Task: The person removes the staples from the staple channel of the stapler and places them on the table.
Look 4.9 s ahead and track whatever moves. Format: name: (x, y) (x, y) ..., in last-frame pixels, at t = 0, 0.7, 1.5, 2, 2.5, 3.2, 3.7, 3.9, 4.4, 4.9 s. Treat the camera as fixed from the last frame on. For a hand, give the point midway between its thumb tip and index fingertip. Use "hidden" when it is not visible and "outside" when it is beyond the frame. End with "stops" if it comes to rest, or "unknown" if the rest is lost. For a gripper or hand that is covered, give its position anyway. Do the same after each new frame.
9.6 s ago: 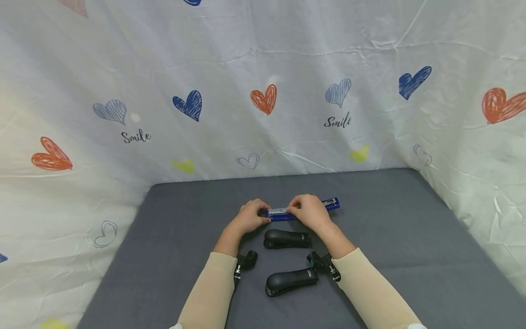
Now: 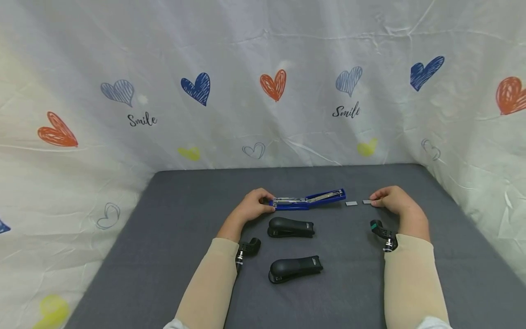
black stapler: (290, 227) (290, 227) (290, 227) (290, 227) (282, 228) (290, 230) (301, 229) (304, 227) (309, 225) (308, 225)
left hand: (274, 204) (273, 204) (273, 204) (272, 204) (270, 228) (274, 231) stops
right hand: (370, 202) (363, 180) (318, 185) (275, 223) (274, 229) (282, 218) (307, 209) (317, 210) (341, 217) (334, 211)

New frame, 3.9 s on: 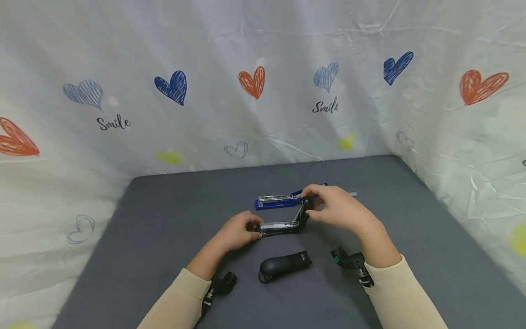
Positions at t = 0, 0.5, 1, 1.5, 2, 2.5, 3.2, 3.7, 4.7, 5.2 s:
silver strip of staples: (279, 224) (279, 224) (279, 224) (279, 224) (279, 224) (278, 222) (280, 222) (306, 208) (343, 215) (342, 220)
right hand: (302, 206) (325, 212) (318, 206) (289, 218) (283, 227) (280, 222) (279, 221) (306, 211) (348, 216) (345, 221)

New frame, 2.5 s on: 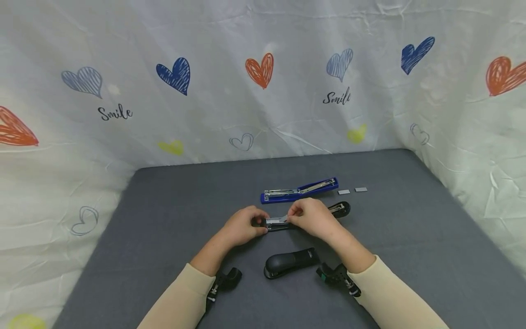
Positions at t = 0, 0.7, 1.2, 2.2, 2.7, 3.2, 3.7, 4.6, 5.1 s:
black stapler: (288, 223) (290, 225) (301, 222) (302, 220) (302, 221) (302, 221) (302, 220) (280, 226) (275, 227)
silver strip of staples: (284, 218) (286, 218) (315, 205) (353, 213) (352, 218) stops
right hand: (286, 219) (285, 218) (315, 208) (358, 214) (355, 218) (353, 197) (322, 187) (277, 225) (271, 221)

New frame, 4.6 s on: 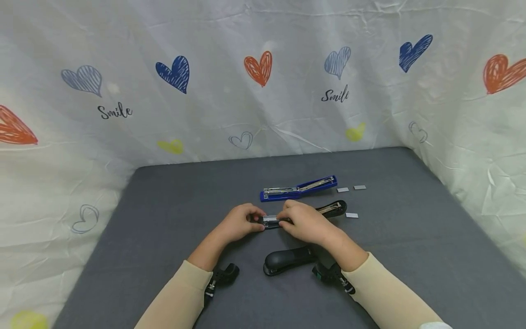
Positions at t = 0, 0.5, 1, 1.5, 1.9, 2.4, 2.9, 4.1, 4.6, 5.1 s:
black stapler: (279, 223) (275, 225) (274, 224) (300, 219) (301, 217) (301, 217) (301, 218) (302, 217) (303, 222) (303, 222)
black stapler: (290, 259) (290, 259) (290, 259) (290, 259) (290, 259) (290, 259) (290, 259) (290, 259) (274, 260) (282, 258)
silver strip of staples: (271, 218) (269, 218) (268, 218) (291, 201) (331, 192) (368, 201) (369, 214) (372, 217) stops
left hand: (264, 222) (264, 222) (264, 222) (264, 222) (264, 222) (264, 222) (264, 222) (264, 222) (262, 260) (267, 269)
right hand: (276, 223) (270, 218) (268, 215) (294, 202) (333, 194) (370, 203) (370, 214) (282, 258) (276, 260) (279, 255)

